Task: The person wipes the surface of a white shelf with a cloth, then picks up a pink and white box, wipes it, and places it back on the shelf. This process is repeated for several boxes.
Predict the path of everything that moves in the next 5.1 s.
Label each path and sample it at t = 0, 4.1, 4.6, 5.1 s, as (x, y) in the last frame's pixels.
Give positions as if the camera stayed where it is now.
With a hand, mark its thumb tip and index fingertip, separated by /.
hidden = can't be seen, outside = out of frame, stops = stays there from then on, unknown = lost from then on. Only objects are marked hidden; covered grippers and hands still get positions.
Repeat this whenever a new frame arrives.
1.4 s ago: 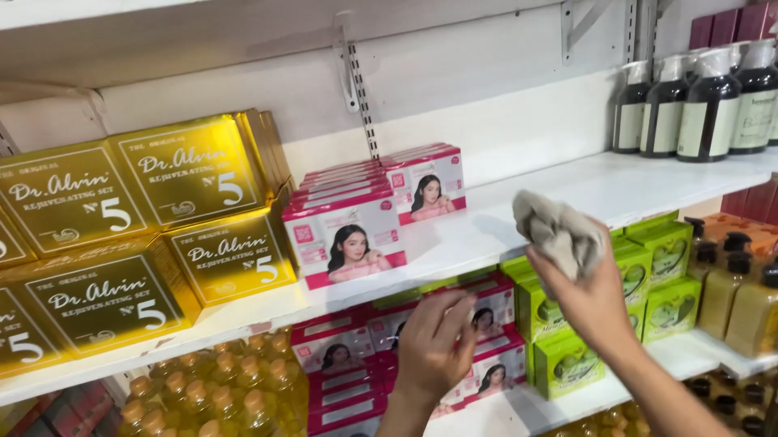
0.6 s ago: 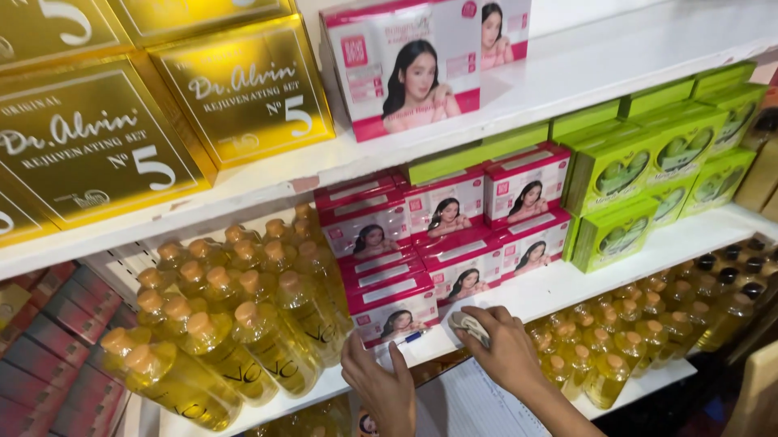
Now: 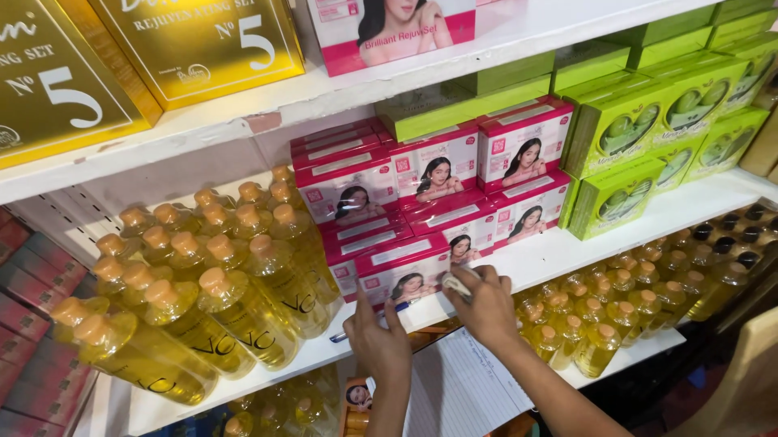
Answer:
grey-beige cloth: (457, 285) (548, 322) (658, 322) outside
pink and white box: (406, 277) hidden (557, 305) (720, 8)
right hand: (447, 294)/(453, 270) (547, 330)/(567, 323) (641, 320)/(637, 308) outside/(776, 22)

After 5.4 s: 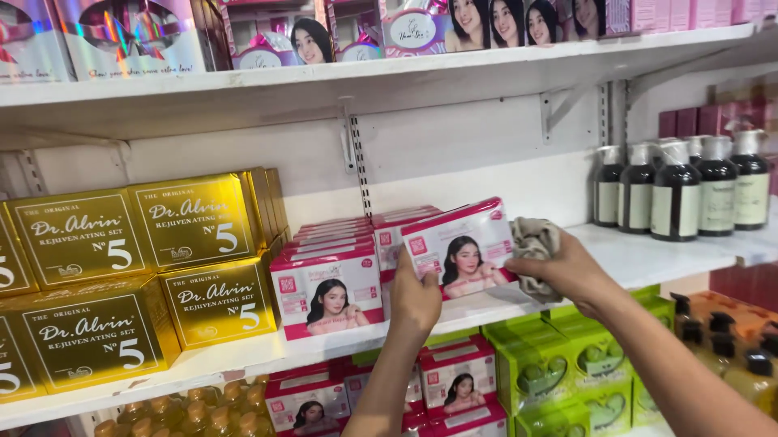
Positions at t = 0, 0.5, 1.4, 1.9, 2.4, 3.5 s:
grey-beige cloth: (535, 252) (494, 239) (473, 238) (521, 233) outside outside
pink and white box: (461, 252) (445, 245) (433, 243) (426, 246) stops
left hand: (434, 272)/(414, 241) (419, 259)/(395, 233) (437, 279)/(417, 257) (457, 295)/(460, 273) outside outside/(381, 426)
right hand: (509, 265)/(518, 235) (474, 254)/(482, 231) (452, 254)/(475, 233) (495, 245)/(519, 225) outside/(463, 404) outside

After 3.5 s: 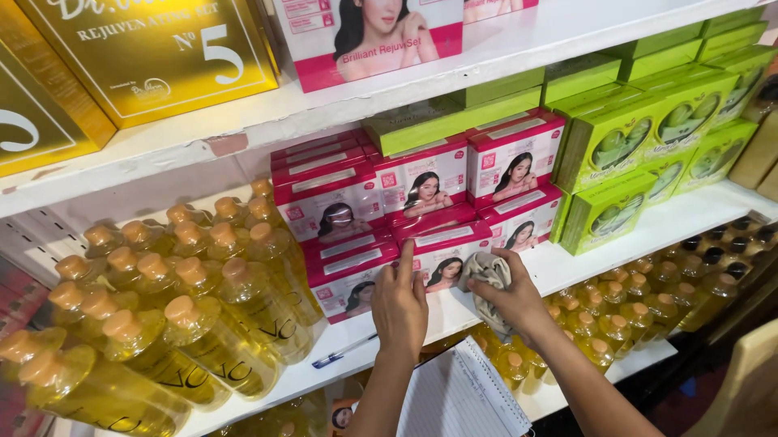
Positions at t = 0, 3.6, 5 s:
grey-beige cloth: (486, 279) (670, 337) outside
pink and white box: (446, 262) (590, 350) outside
left hand: (422, 277)/(409, 240) (523, 338)/(542, 325) outside
right hand: (469, 286)/(485, 254) (657, 353)/(658, 314) outside

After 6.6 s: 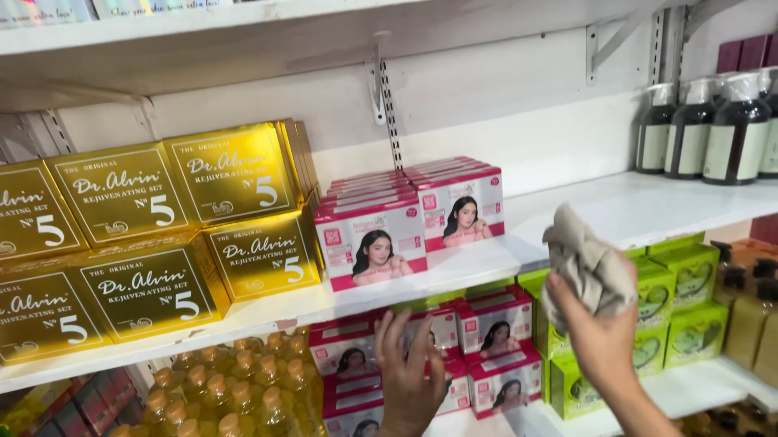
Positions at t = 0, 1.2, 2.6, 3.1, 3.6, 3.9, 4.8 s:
grey-beige cloth: (587, 267) outside outside outside outside outside (564, 234)
pink and white box: (360, 424) (393, 424) hidden hidden outside outside (483, 231)
left hand: (429, 350)/(428, 321) outside/(349, 427) unknown
right hand: (554, 280)/(592, 249) outside/(438, 415) outside outside outside outside (542, 238)/(545, 213)

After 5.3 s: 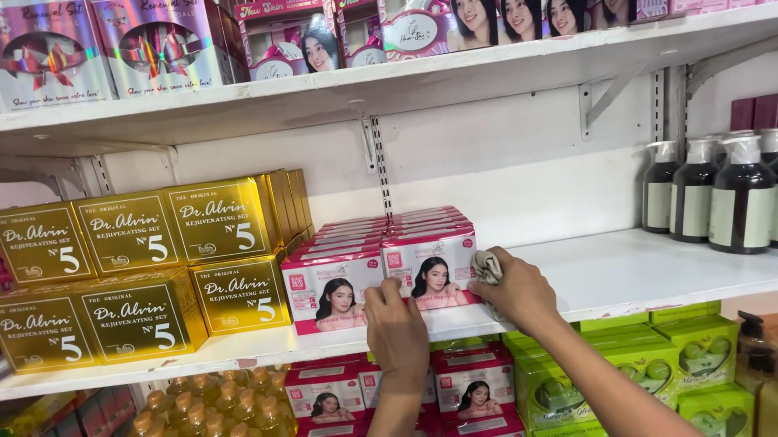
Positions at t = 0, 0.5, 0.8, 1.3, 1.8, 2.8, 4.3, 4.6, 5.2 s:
grey-beige cloth: (487, 272) (495, 273) (494, 277) (498, 280) (500, 386) outside outside outside outside
left hand: (412, 299)/(395, 284) (388, 304)/(373, 303) (370, 308)/(351, 303) (347, 318)/(315, 310) (337, 431)/(327, 419) outside/(421, 436) outside outside outside
right hand: (469, 288)/(486, 262) (472, 282)/(487, 264) (470, 283)/(487, 265) (467, 286)/(488, 268) (476, 383)/(504, 362) outside outside outside outside

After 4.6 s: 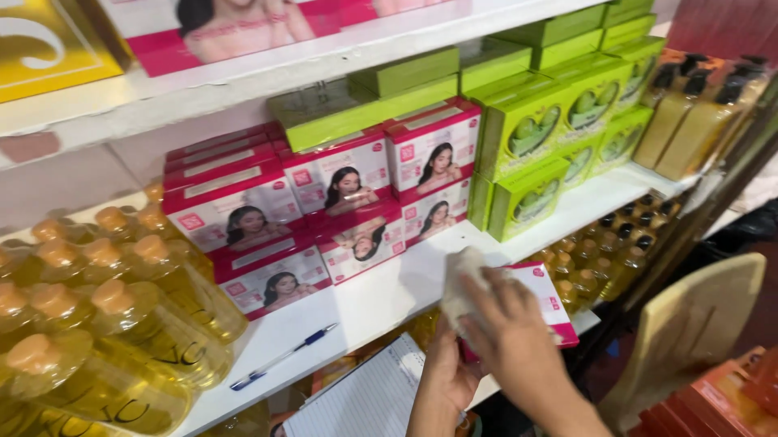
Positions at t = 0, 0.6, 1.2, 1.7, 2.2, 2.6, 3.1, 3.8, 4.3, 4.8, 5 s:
grey-beige cloth: (466, 286) (550, 299) (695, 304) (774, 349) (738, 330) (744, 301) outside outside outside (777, 196) (729, 60)
pink and white box: (517, 310) (581, 328) (622, 349) (702, 376) (756, 355) (707, 322) (714, 330) (732, 289) (682, 290) (597, 155) (531, 28)
left hand: (449, 312)/(464, 305) (513, 317)/(525, 314) (575, 320)/(602, 334) (647, 341)/(661, 347) (666, 325)/(679, 325) (649, 306)/(657, 308) (650, 304)/(641, 304) (669, 267)/(661, 263) (631, 277)/(613, 277) (542, 180)/(504, 128) (463, 74)/(401, 5)
right hand: (474, 318)/(475, 271) (553, 331)/(560, 284) (685, 338)/(703, 292) (767, 379)/(774, 333) (757, 379)/(759, 325) (756, 359)/(763, 298) outside outside outside/(753, 288) (724, 195)/(725, 129) (665, 69)/outside

